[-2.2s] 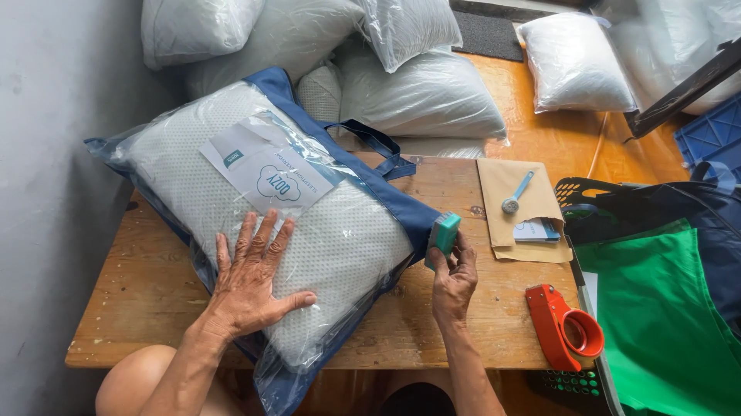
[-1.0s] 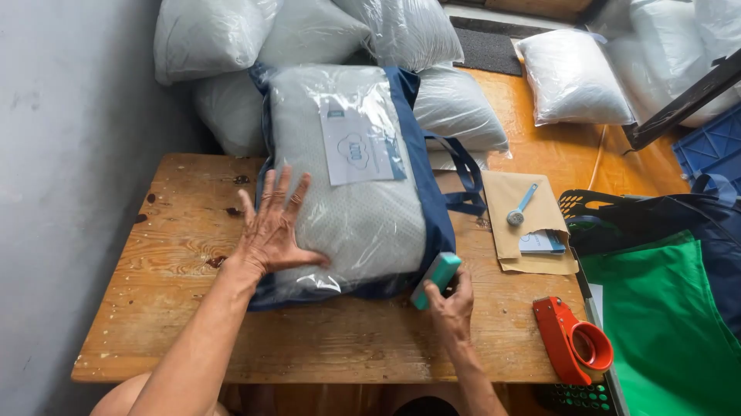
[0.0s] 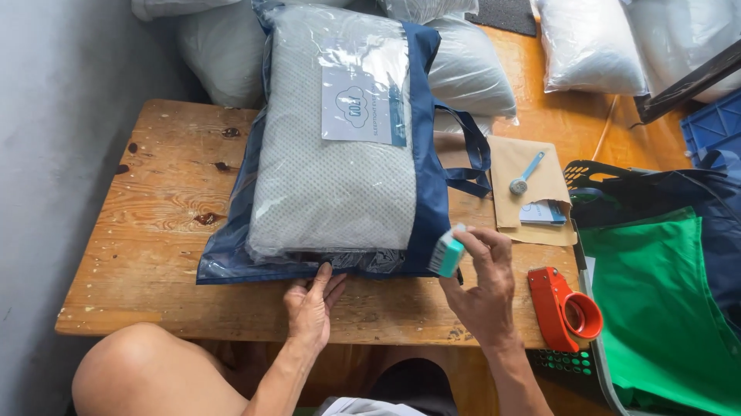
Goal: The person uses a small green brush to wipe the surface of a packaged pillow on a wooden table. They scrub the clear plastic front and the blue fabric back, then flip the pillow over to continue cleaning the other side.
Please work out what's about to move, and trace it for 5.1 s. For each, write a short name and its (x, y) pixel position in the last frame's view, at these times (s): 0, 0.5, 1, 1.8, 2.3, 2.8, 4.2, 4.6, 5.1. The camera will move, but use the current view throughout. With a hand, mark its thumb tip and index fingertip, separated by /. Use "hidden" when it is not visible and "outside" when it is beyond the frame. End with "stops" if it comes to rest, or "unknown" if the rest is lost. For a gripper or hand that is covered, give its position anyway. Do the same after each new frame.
pillow in blue and clear carry bag: (342, 139) (340, 144) (335, 139) (335, 146) (333, 140) (335, 141) (330, 139) stops
small green brush: (447, 254) (382, 308) (340, 278) (295, 295) (278, 279) (240, 269) (279, 279) (318, 243) (332, 317)
left hand: (329, 269)/(329, 274) (330, 277)/(333, 288) (317, 279)/(331, 280) (267, 273)/(270, 272) (267, 284)/(272, 288) (211, 279)/(243, 259) (250, 279)/(271, 266) (281, 265)/(311, 254) (283, 266)/(325, 268)
right hand: (444, 264)/(451, 232) (391, 312)/(381, 281) (344, 293)/(342, 264) (300, 302)/(293, 271) (285, 294)/(278, 264) (243, 287)/(240, 256) (287, 295)/(283, 267) (320, 268)/(319, 236) (350, 321)/(333, 295)

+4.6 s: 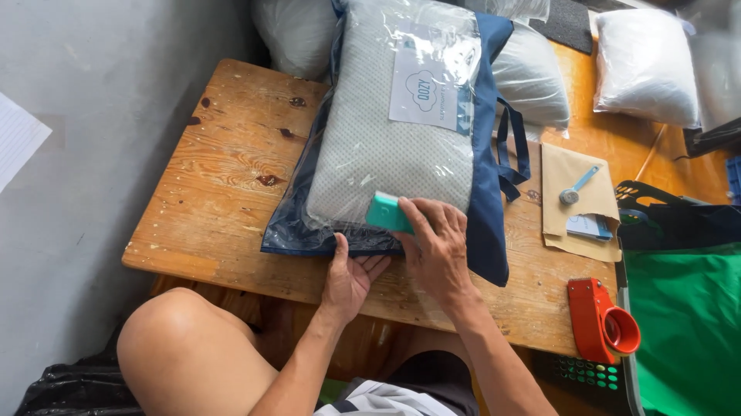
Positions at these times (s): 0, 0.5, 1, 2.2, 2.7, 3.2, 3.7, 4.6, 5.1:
pillow in blue and clear carry bag: (399, 121) (400, 122) (409, 127) (406, 125) (412, 129) (412, 123) (419, 140) (398, 136) (396, 144)
small green brush: (390, 214) (386, 289) (418, 240) (465, 298) (484, 267) (506, 295) (513, 224) (445, 166) (408, 224)
left hand: (341, 232)/(367, 227) (341, 234)/(375, 243) (379, 236)/(405, 232) (408, 242)/(435, 241) (450, 251)/(480, 258) (357, 242)/(357, 242) (390, 280)/(380, 273) (356, 181)/(349, 184) (376, 222)/(375, 217)
right hand: (388, 239)/(392, 207) (400, 296)/(390, 268) (420, 253)/(424, 231) (477, 309)/(465, 283) (483, 280)/(489, 253) (503, 307)/(514, 276) (509, 227)/(530, 213) (442, 184)/(462, 154) (413, 239)/(419, 212)

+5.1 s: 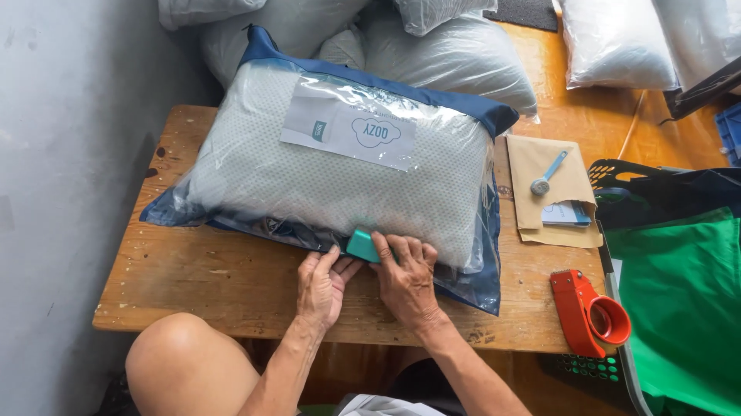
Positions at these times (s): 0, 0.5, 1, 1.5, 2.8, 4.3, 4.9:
pillow in blue and clear carry bag: (347, 164) (344, 170) (341, 173) (335, 176) (340, 171) (328, 174) (338, 175)
small green brush: (365, 246) (407, 237) (507, 251) (496, 247) (362, 231) (293, 234) (288, 288)
left hand: (338, 245)/(338, 240) (350, 260)/(343, 283) (358, 265)/(354, 291) (360, 271)/(361, 282) (314, 254)/(314, 251) (256, 258)/(268, 255) (241, 276)/(266, 273)
right hand: (372, 260)/(373, 232) (399, 245)/(420, 233) (504, 249)/(523, 245) (489, 252)/(518, 244) (361, 247)/(377, 221) (288, 256)/(293, 221) (299, 304)/(285, 271)

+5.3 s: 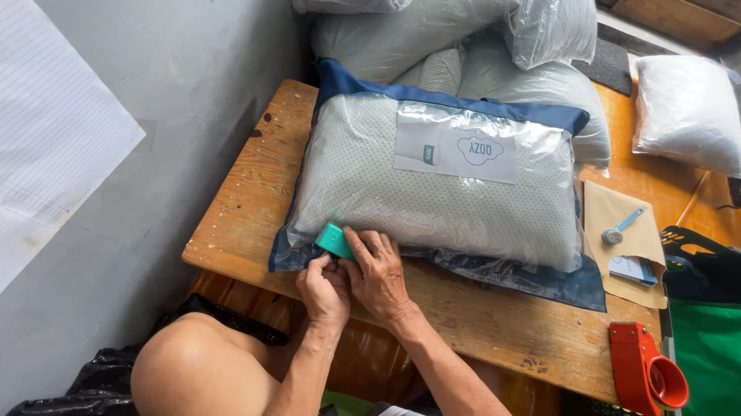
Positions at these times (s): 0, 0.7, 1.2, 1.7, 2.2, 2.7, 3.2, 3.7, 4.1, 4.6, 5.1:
small green brush: (337, 242) (323, 232) (328, 204) (287, 253) (302, 260) (315, 240) (355, 137) (308, 256) (322, 250) (425, 254) (451, 259)
left hand: (330, 254)/(333, 256) (288, 244)/(297, 240) (272, 251)/(286, 244) (267, 255)/(295, 249) (260, 252)/(288, 237) (259, 248)/(280, 237) (266, 247)/(283, 239) (262, 246)/(280, 236) (295, 247)/(313, 254) (307, 243)/(320, 246) (332, 255)/(339, 250)
right hand: (343, 258)/(348, 228) (322, 250)/(331, 220) (323, 226)/(336, 189) (292, 270)/(292, 234) (308, 283)/(303, 247) (320, 262)/(317, 229) (352, 163)/(359, 135) (320, 271)/(313, 239) (318, 267)/(336, 229) (401, 264)/(436, 240) (430, 268)/(460, 251)

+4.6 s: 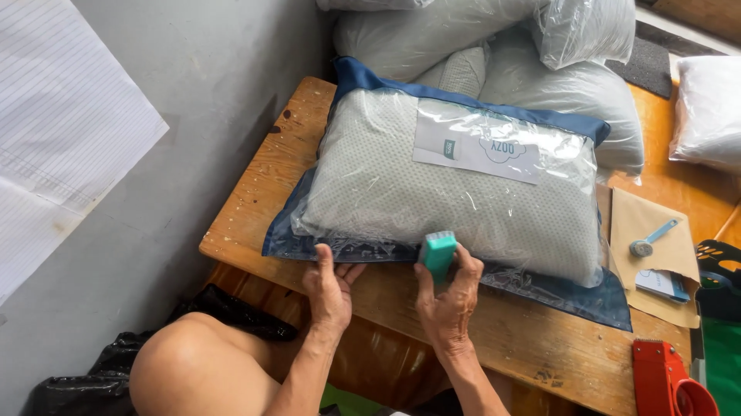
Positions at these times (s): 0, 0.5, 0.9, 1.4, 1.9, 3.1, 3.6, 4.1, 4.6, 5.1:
pillow in blue and clear carry bag: (454, 183) (451, 187) (447, 183) (449, 189) (435, 197) (425, 183) (428, 177) (427, 177) (433, 175) (436, 177)
small green brush: (438, 257) (465, 263) (414, 245) (465, 269) (592, 284) (562, 260) (569, 321) (530, 322) (585, 299) (571, 385)
left hand: (320, 240)/(333, 243) (344, 252)/(352, 248) (388, 255)/(384, 273) (413, 258)/(405, 245) (430, 275)/(421, 253) (408, 255)/(400, 258) (436, 264)/(428, 269) (495, 294)/(520, 308) (554, 321)/(559, 316) (547, 326)/(560, 330)
right hand: (413, 265)/(450, 243) (442, 271)/(475, 255) (410, 258)/(433, 238) (455, 274)/(487, 261) (584, 276)/(606, 286) (556, 266)/(585, 254) (569, 326)/(586, 313) (537, 340)/(547, 308) (577, 304)/(617, 281) (563, 387)/(594, 367)

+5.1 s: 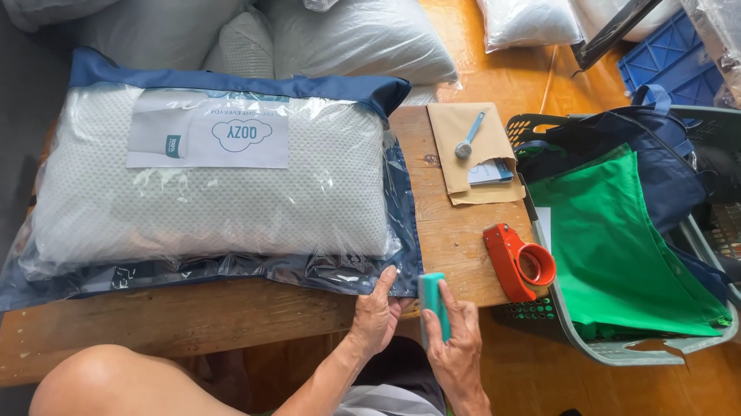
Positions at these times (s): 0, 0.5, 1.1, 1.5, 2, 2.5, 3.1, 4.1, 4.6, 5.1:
pillow in blue and clear carry bag: (220, 179) (218, 181) (230, 199) (244, 194) (279, 149) (248, 185) (258, 190) (260, 166) (263, 152) (271, 158)
small green brush: (433, 307) (425, 248) (407, 165) (411, 205) (406, 248) (205, 357) (388, 221) (364, 234) (453, 240) (449, 272)
left hand: (393, 267)/(408, 263) (352, 300)/(359, 296) (300, 351)/(288, 368) (199, 292)/(121, 277) (183, 221)/(230, 196) (256, 230)/(283, 221) (294, 260)/(302, 252) (202, 193)/(202, 205) (193, 329)/(213, 328) (196, 270)/(181, 253)
right hand: (428, 312)/(444, 281) (424, 249)/(442, 224) (404, 173)/(422, 151) (418, 195)/(408, 190) (401, 251)/(390, 197) (217, 371)/(218, 329) (378, 214)/(384, 206) (362, 240)/(363, 216) (432, 220)/(443, 227) (428, 259)/(439, 261)

